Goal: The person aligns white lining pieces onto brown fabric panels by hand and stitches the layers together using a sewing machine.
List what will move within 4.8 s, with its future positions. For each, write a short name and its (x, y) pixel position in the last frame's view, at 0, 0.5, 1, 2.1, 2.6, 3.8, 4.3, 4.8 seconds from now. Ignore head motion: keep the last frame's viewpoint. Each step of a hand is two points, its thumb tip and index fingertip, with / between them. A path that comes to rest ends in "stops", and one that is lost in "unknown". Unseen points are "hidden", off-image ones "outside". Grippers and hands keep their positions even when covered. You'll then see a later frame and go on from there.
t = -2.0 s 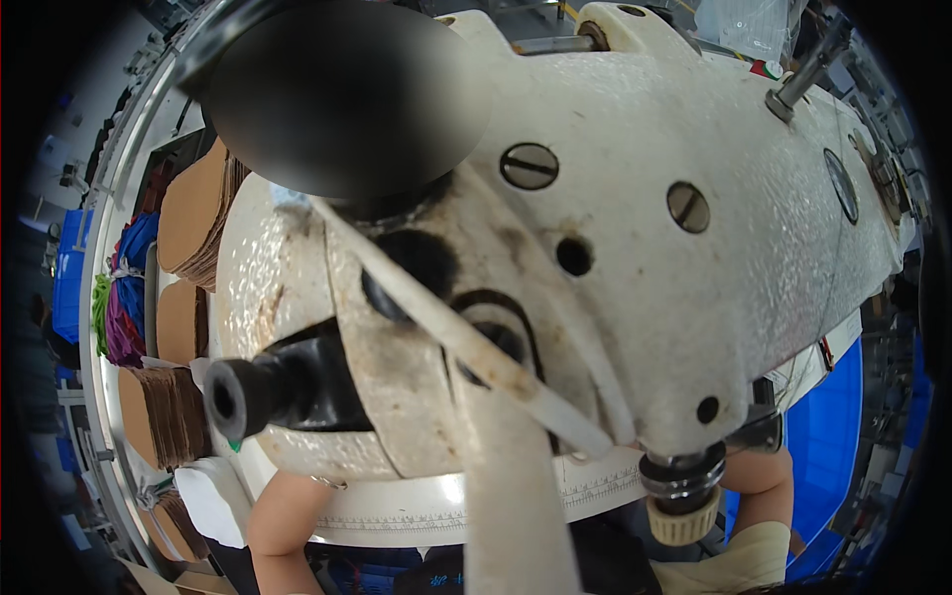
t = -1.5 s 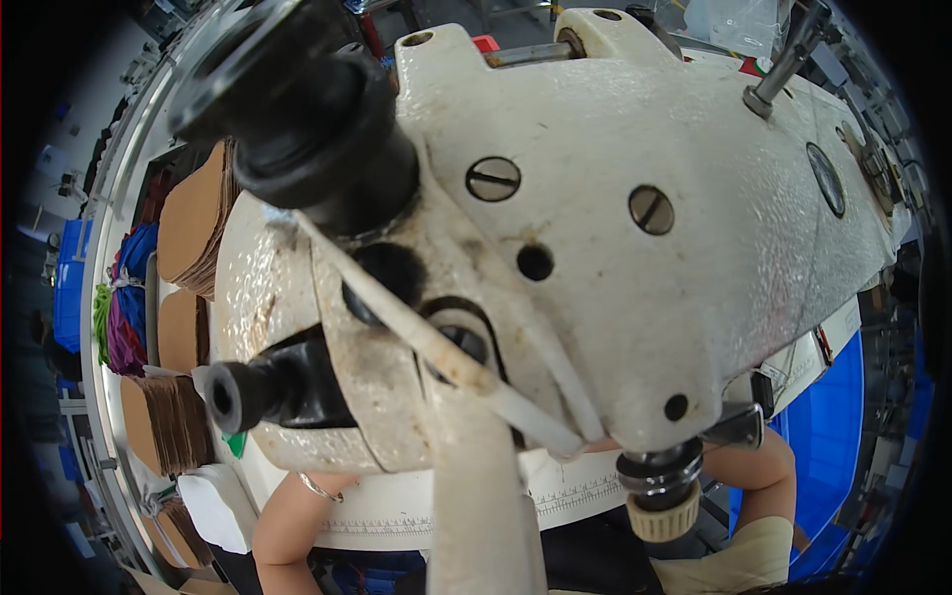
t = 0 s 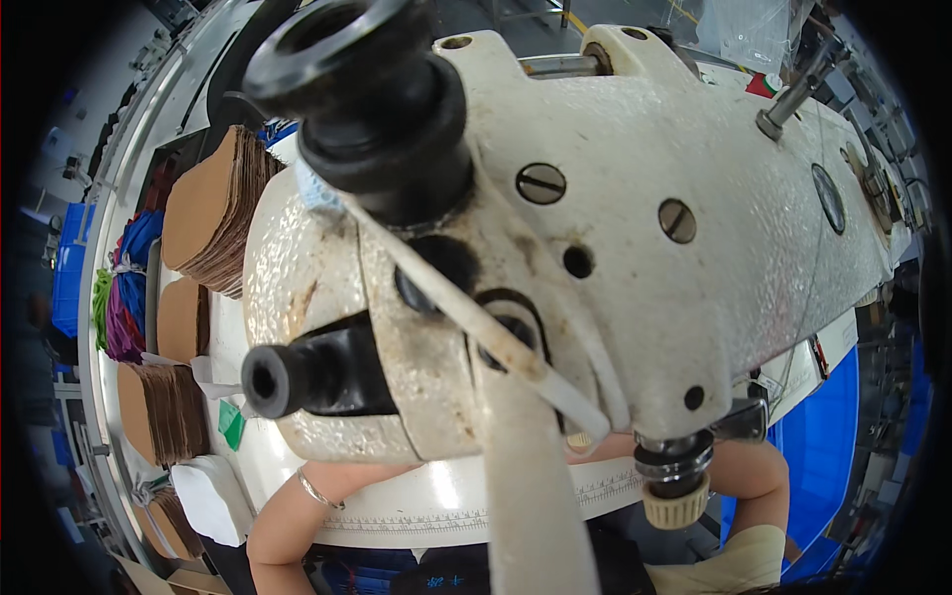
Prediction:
brown fabric panel: hidden hidden hidden (324, 425) (226, 184) (208, 197) stops
brown fabric panel: hidden hidden hidden (703, 302) (703, 302) (705, 289) (560, 443) (421, 439)
left hand: (427, 435)/(450, 406) (430, 409)/(451, 384) (431, 382)/(440, 356) (283, 459)/(281, 425) (226, 220)/(228, 174) (680, 338)/(681, 284) (512, 481)/(527, 431) (282, 481)/(272, 472)
right hand: (542, 422)/(538, 418) (524, 399)/(526, 389) (534, 398)/(530, 385) (546, 380)/(528, 360) (547, 377)/(534, 362) (704, 240)/(707, 211) (544, 480)/(542, 456) (469, 482)/(444, 440)

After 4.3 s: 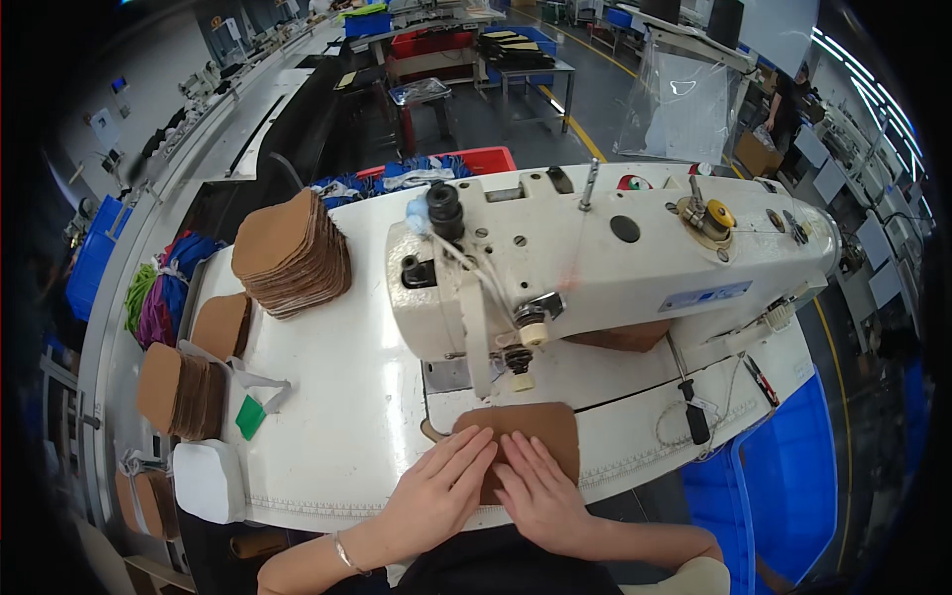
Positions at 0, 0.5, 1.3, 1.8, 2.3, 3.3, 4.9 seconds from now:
brown fabric panel: (518, 449) (409, 447) (403, 442) (403, 442) (403, 442) (403, 442) hidden
white lining piece: (202, 480) (202, 480) (200, 484) (155, 483) (382, 547) (383, 497) (403, 453)
left hand: (480, 487)/(492, 439) (283, 473)/(278, 461) (223, 495)/(222, 491) (166, 511)/(161, 500) (374, 572)/(385, 548) (344, 502)/(346, 491) (357, 461)/(358, 445)
right hand: (507, 491)/(505, 468) (444, 493)/(427, 451) (273, 527)/(230, 499) (231, 509)/(213, 479) (431, 543)/(423, 541) (486, 509)/(458, 499) (491, 504)/(473, 483)

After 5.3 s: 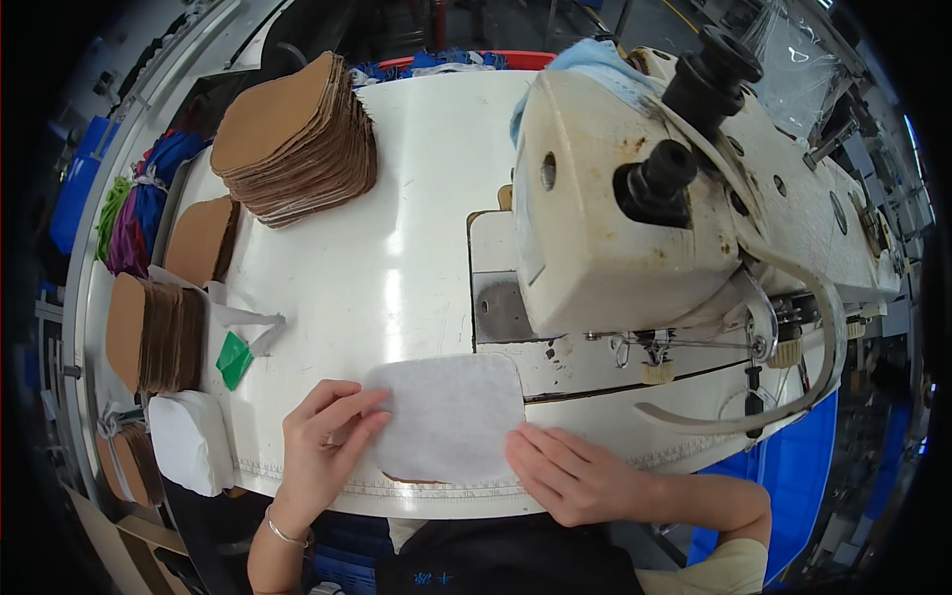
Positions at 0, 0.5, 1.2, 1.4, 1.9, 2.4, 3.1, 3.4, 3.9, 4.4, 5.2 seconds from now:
white lining piece: (445, 419) (460, 422) (465, 420) (463, 419) (465, 419) (460, 400) (452, 397) (449, 399) (444, 413) (456, 391) (456, 391)
brown fabric panel: (126, 332) (126, 332) (126, 332) (126, 332) (126, 332) (126, 332) (134, 320) (134, 315) (88, 318) (424, 513) (422, 470)
left hand: (380, 417)/(381, 394) (383, 417)/(385, 395) (388, 424)/(389, 396) (392, 439)/(387, 397) (465, 453)/(442, 368) (139, 368)/(131, 355) (158, 354)/(156, 352) (152, 350)/(153, 352) (118, 364)/(109, 354) (430, 493)/(423, 463) (442, 420)/(443, 410)
right hand: (546, 466)/(526, 448) (547, 469)/(533, 451) (545, 465)/(536, 449) (543, 483)/(539, 456) (469, 473)/(470, 377) (477, 462)/(480, 365) (471, 462)/(478, 372) (471, 461)/(478, 372) (452, 470)/(443, 389) (434, 494)/(420, 465) (505, 514)/(481, 479)

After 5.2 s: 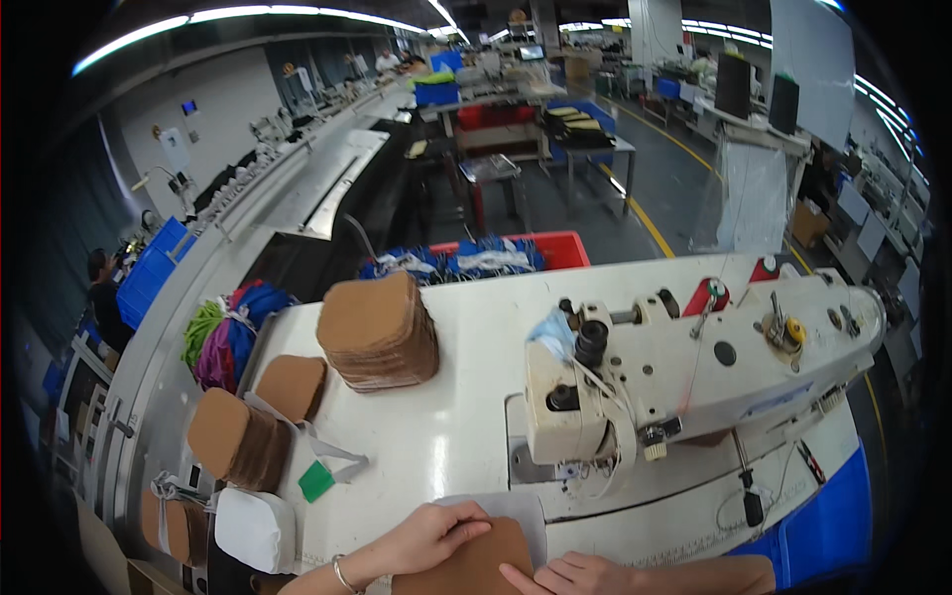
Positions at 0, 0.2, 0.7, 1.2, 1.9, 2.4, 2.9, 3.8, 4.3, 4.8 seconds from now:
brown fabric panel: (466, 564) (467, 566) (458, 574) (448, 588) (457, 591) (493, 533) (491, 538) (485, 532) (512, 526) (501, 494)
left hand: (484, 528)/(485, 524) (489, 534)/(490, 530) (479, 540)/(484, 535) (468, 552)/(470, 542) (471, 546)/(468, 539) (504, 503)/(504, 494) (495, 503)/(500, 491) (512, 528)/(532, 509) (535, 496)/(549, 478) (528, 494)/(546, 476)
right hand: outside/(510, 567) outside/(511, 572) outside/(512, 576) outside/(506, 592) (546, 593)/(508, 578) (558, 563)/(545, 546) (554, 568)/(534, 545) (560, 563)/(541, 538) (545, 546)/(528, 528) (568, 530)/(556, 512)

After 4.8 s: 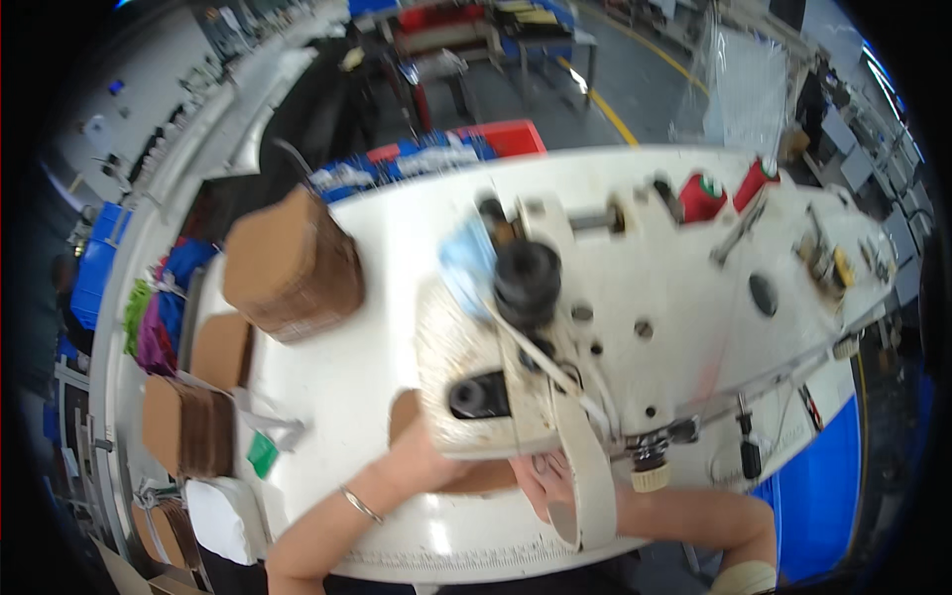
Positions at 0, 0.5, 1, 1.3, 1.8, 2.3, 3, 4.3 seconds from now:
brown fabric panel: (454, 454) (454, 431) (415, 445) (505, 472) (509, 476) (512, 479) (466, 441) hidden
left hand: (485, 449)/(502, 428) (499, 480)/(505, 461) (480, 468)/(490, 451) (473, 501)/(502, 478) (470, 500)/(501, 484) (477, 500)/(507, 483) (401, 491)/(410, 480) (458, 513)/(480, 483)
right hand: (535, 486)/(519, 468) (530, 476)/(525, 452) (538, 511)/(519, 484) (547, 520)/(520, 495) (545, 519)/(521, 493) (545, 519)/(521, 494) (566, 494)/(532, 470) (547, 505)/(538, 490)

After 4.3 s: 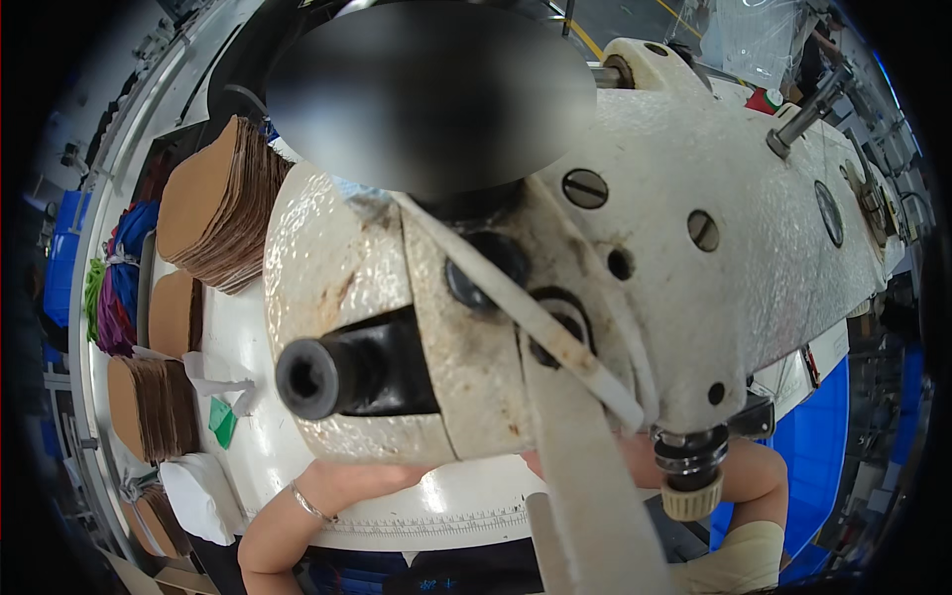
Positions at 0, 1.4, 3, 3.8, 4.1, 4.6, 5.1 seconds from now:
left hand: (433, 470)/(457, 433) (461, 410)/(489, 384) (432, 425)/(454, 401) (452, 425)/(467, 390) (469, 424)/(483, 387) (438, 432)/(479, 408) (432, 419)/(457, 394)
right hand: (535, 460)/(523, 443) (521, 407)/(523, 396) (531, 410)/(534, 399) (528, 416)/(535, 402) (535, 409)/(542, 399) (544, 424)/(544, 414) (528, 416)/(532, 406)

